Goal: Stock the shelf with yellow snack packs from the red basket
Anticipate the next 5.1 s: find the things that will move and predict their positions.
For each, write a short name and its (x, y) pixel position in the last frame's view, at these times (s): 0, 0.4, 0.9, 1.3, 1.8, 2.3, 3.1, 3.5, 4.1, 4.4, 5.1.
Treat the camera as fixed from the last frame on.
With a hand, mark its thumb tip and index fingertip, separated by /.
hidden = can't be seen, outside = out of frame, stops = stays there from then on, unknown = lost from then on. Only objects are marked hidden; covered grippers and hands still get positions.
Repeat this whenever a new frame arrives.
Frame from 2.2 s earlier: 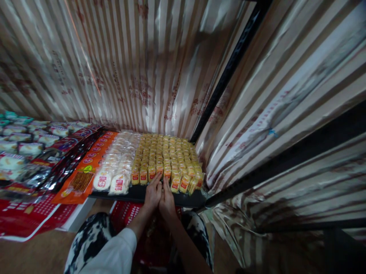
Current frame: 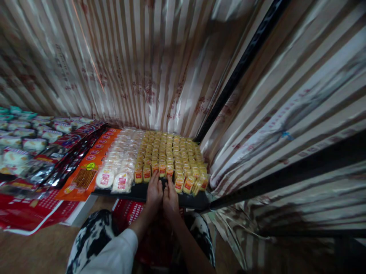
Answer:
left hand: (159, 181)/(160, 172) (165, 174)/(159, 169) (165, 174)/(160, 170) (165, 174)/(161, 170) (163, 174)/(160, 169) (164, 174)/(160, 168) (162, 176)/(161, 170) (161, 177)/(162, 172) (142, 187)/(141, 176) (142, 186)/(142, 174) (148, 182)/(150, 172)
right hand: (166, 186)/(167, 175) (166, 181)/(168, 173) (166, 183)/(167, 174) (157, 146)/(160, 138) (155, 145)/(161, 139) (157, 143)/(164, 138) (159, 153)/(155, 151) (158, 167)/(153, 165) (147, 185)/(143, 175) (147, 184)/(142, 172) (145, 179)/(143, 169)

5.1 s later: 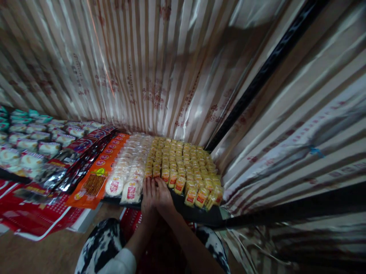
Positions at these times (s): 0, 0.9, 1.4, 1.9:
right hand: (155, 190)/(152, 178) (150, 169)/(153, 159) (144, 165)/(151, 155) (144, 156)/(153, 149)

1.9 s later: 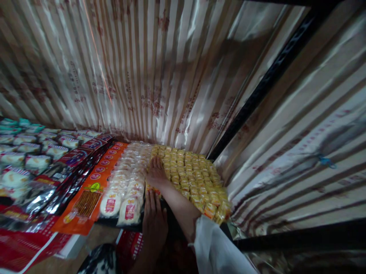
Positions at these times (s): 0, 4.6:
left hand: (162, 209)/(157, 193) (142, 255)/(143, 246)

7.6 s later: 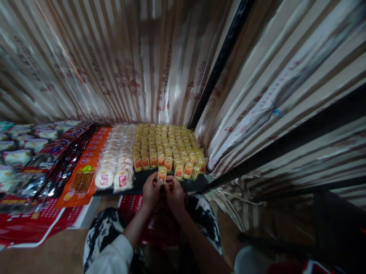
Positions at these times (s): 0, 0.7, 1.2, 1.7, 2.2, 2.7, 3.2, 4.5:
yellow snack pack: (162, 174) (170, 169) stops
left hand: (160, 178)/(158, 172) (169, 172)/(166, 168) (169, 172)/(167, 168) (169, 175)/(164, 168) (185, 191)/(191, 187) (190, 186)/(194, 179) (192, 184)/(192, 176) (179, 187)/(185, 176)
right hand: (166, 182)/(166, 179) (181, 183)/(179, 175) (183, 181)/(180, 173) (186, 184)/(181, 179) (198, 181)/(205, 172) (198, 178)/(201, 171) (196, 175)/(200, 172) (197, 175)/(198, 169)

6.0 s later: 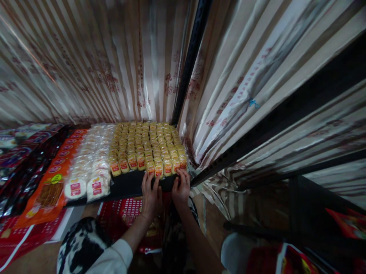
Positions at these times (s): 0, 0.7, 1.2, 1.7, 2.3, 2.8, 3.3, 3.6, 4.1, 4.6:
yellow snack pack: hidden hidden hidden hidden (137, 217) (131, 217) (130, 219) (138, 218) (140, 210) (138, 188)
left hand: (158, 187)/(161, 176) (137, 218)/(141, 216) unknown
right hand: (179, 178)/(177, 170) (147, 222)/(144, 222) unknown

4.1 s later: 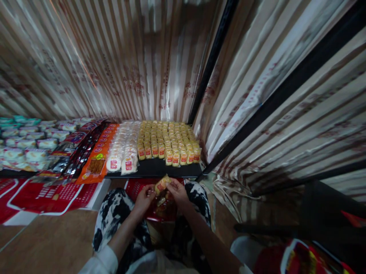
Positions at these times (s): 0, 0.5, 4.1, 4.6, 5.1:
yellow snack pack: (162, 184) (160, 169) (160, 156) stops
left hand: (157, 191)/(155, 186) (159, 171)/(158, 167) (152, 193)/(151, 193) (144, 190)/(146, 190) (145, 190)/(145, 189)
right hand: (165, 183)/(166, 180) (167, 172)/(167, 167) unknown

